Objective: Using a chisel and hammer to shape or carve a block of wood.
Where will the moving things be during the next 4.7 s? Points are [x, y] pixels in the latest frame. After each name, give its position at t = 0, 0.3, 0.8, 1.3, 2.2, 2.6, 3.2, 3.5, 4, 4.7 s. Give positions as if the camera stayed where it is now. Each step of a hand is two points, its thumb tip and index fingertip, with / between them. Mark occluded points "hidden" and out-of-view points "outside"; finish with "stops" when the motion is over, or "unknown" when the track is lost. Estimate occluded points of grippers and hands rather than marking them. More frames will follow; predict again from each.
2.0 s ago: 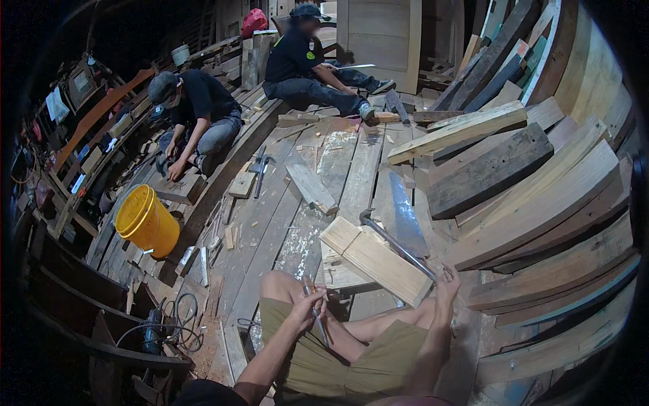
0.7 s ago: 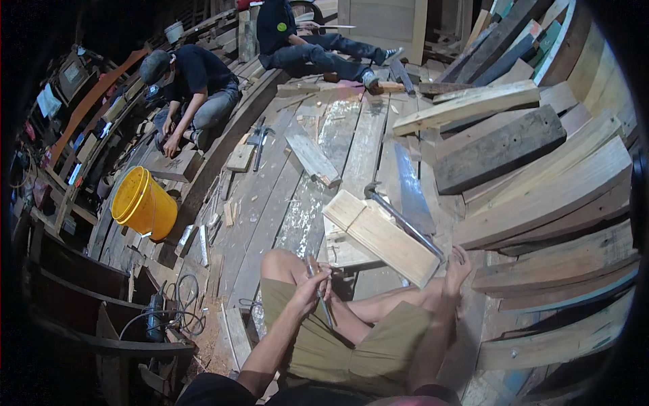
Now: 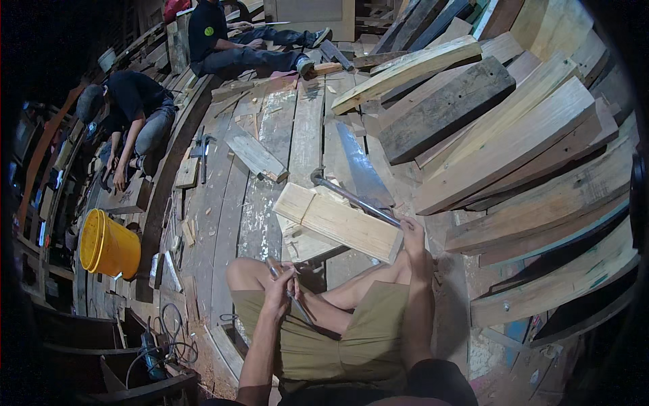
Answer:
wooden-handled chisel: [289, 288] [288, 289] [283, 272] [263, 206] [281, 222] [283, 225] [279, 228] [280, 228] [287, 232] [288, 182]
claw hammer with metal handle: [355, 199] [355, 199] [351, 196] [344, 193] [359, 188] [356, 188] [377, 195] [371, 236] [376, 236] [406, 229]
left hand: [293, 269]/[293, 266] [293, 269]/[292, 265] [286, 252]/[287, 262] [271, 198]/[269, 205] [289, 213]/[281, 212] [291, 221]/[283, 218] [289, 219]/[280, 222] [288, 220]/[280, 222] [292, 224]/[284, 221] [297, 159]/[291, 176]
right hand: [401, 222]/[399, 218] [400, 221]/[398, 217] [382, 210]/[385, 204] [357, 206]/[367, 209] [347, 184]/[368, 189] [355, 188]/[374, 192] [372, 216]/[387, 217] [374, 254]/[394, 248] [386, 238]/[394, 232] [403, 266]/[409, 260]

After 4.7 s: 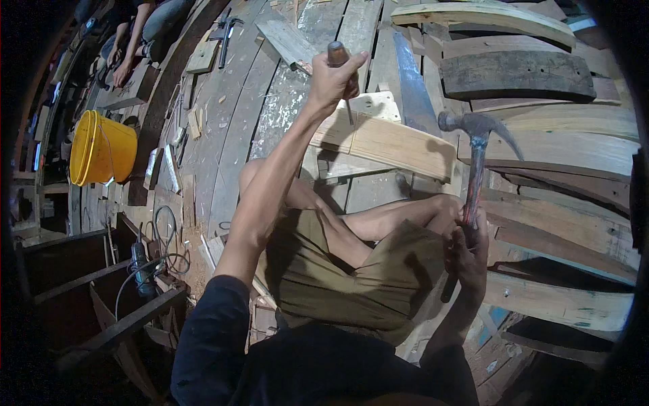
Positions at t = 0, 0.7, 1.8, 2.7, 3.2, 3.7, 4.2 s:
wooden-handled chisel: [343, 81] [350, 87] [352, 86] [371, 95] [366, 92] stops
claw hammer with metal handle: [474, 188] [442, 224] [455, 213] [461, 170] [441, 129] [452, 119] [454, 104]
left hand: [364, 57]/[349, 74] [370, 65]/[356, 77] [380, 67]/[360, 70] [394, 88]/[382, 93] [389, 86]/[379, 92] [386, 80]/[376, 89] [384, 78]/[374, 89]
right hand: [452, 225]/[457, 218] [422, 257]/[431, 250] [429, 246]/[440, 235] [441, 197]/[442, 206] [432, 165]/[433, 179] [439, 143]/[440, 159] [445, 135]/[440, 143]

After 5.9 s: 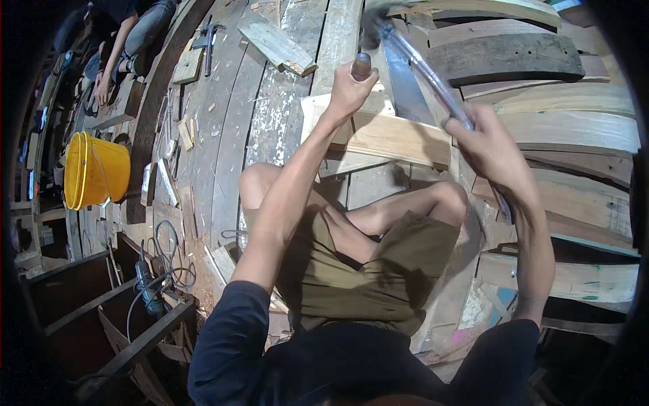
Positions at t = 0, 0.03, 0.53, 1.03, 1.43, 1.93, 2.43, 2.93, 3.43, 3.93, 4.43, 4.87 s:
wooden-handled chisel: [357, 85] [356, 83] [356, 84] [358, 82] [357, 83] [356, 82] [356, 82] [354, 81] [352, 61] [297, 91] [287, 127] [291, 125]
claw hammer with metal handle: [446, 99] [441, 99] [444, 105] [440, 98] [446, 96] [445, 99] [449, 99] [455, 108] [482, 241] [462, 249] [447, 234] [448, 227]
left hand: [376, 73]/[367, 82] [377, 73]/[368, 82] [378, 74]/[372, 78] [377, 75]/[370, 81] [377, 75]/[371, 79] [377, 74]/[370, 79] [376, 73]/[370, 77] [375, 74]/[367, 79] [370, 48]/[362, 54] [292, 55]/[283, 69] [267, 97]/[263, 113] [272, 95]/[267, 112]
right hand: [450, 120]/[455, 135] [444, 126]/[449, 137] [449, 133]/[453, 140] [451, 134]/[457, 138] [455, 125]/[463, 132] [449, 123]/[462, 135] [459, 129]/[466, 137] [459, 145]/[471, 160] [467, 259]/[469, 271] [445, 269]/[451, 277] [437, 246]/[439, 246] [444, 241]/[440, 241]

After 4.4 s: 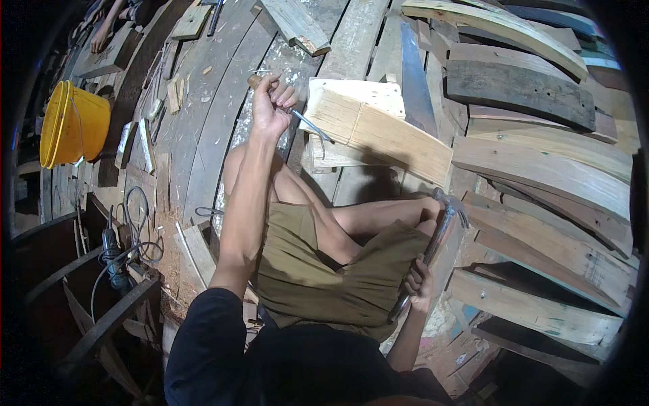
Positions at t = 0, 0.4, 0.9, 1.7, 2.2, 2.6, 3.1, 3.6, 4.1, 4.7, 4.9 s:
wooden-handled chisel: [292, 111] [297, 109] [295, 110] [303, 88] [300, 82] [304, 82] [307, 84] [335, 93] [358, 105] [356, 102] [360, 98]
claw hammer with metal handle: [431, 251] [432, 243] [430, 244] [427, 240] [427, 240] [427, 241] [427, 241] [471, 226] [462, 159] [447, 175] [492, 145]
left hand: [277, 73]/[269, 90] [283, 72]/[273, 90] [285, 73]/[273, 91] [319, 52]/[310, 73] [312, 48]/[308, 71] [321, 51]/[312, 67] [325, 54]/[318, 70] [366, 71]/[354, 84] [378, 92]/[368, 94] [381, 86]/[369, 75] [382, 85]/[370, 75]
right hand: [419, 261]/[421, 260] [426, 256]/[422, 256] [430, 256]/[421, 248] [427, 253]/[418, 246] [428, 253]/[418, 248] [428, 253]/[418, 247] [427, 253]/[417, 245] [447, 248]/[448, 255] [434, 201]/[442, 225] [427, 216]/[437, 232] [452, 200]/[456, 208]

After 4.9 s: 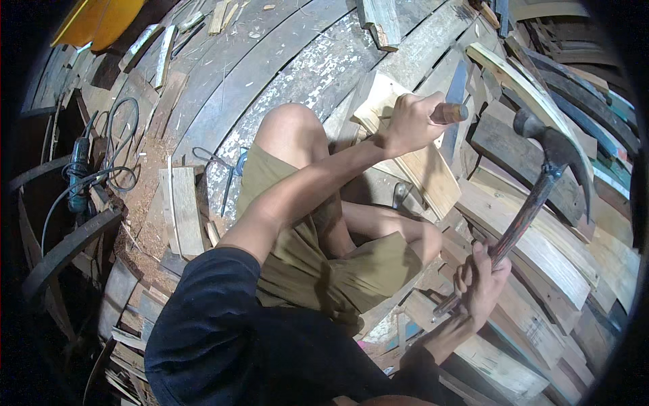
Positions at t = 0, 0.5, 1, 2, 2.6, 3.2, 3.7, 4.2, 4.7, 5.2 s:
wooden-handled chisel: [428, 120] [422, 111] [424, 113] [422, 115] [421, 114] [408, 93] [415, 93] [427, 97] [432, 114] [444, 124]
claw hammer with metal handle: [522, 218] [500, 188] [518, 188] [514, 188] [510, 190] [500, 352] [492, 404] [487, 394] [508, 376] [547, 281]
left hand: [453, 120]/[448, 107] [449, 109]/[438, 101] [451, 110]/[442, 102] [446, 111]/[435, 103] [448, 112]/[439, 101] [428, 90]/[421, 90] [437, 90]/[430, 87] [445, 98]/[439, 94] [452, 114]/[447, 108] [454, 125]/[452, 114]
right hand: [478, 243]/[476, 250] [481, 220]/[485, 232] [487, 223]/[492, 234] [489, 222]/[498, 231] [484, 221]/[487, 232] [478, 355]/[470, 365] [477, 398]/[466, 403] [472, 390]/[465, 394] [491, 375]/[481, 382] [524, 295]/[520, 311]

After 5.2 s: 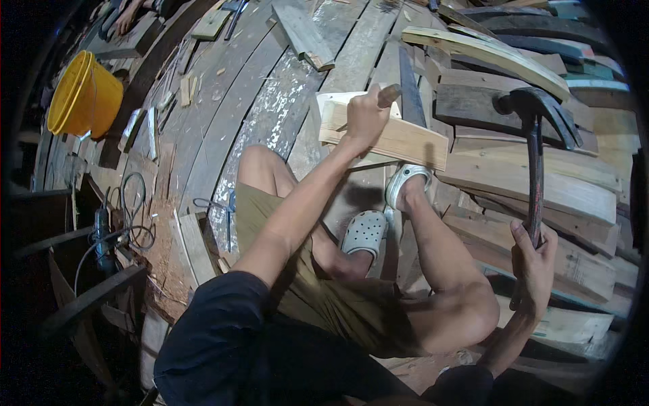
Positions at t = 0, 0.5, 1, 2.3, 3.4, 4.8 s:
wooden-handled chisel: [377, 107] [370, 121] [361, 112] stops
claw hammer with metal handle: [535, 193] [472, 131] [441, 158] [447, 150] [465, 146] [490, 143]
left hand: [386, 103]/[381, 95] [381, 113]/[375, 107] [373, 98]/[363, 99] [377, 107]/[369, 103] [375, 107]/[367, 106] [374, 100]/[367, 103]
right hand: [518, 220]/[523, 239] [456, 165]/[470, 182] [435, 185]/[448, 194] [441, 187]/[447, 199] [445, 180]/[452, 194] [469, 177]/[480, 195]

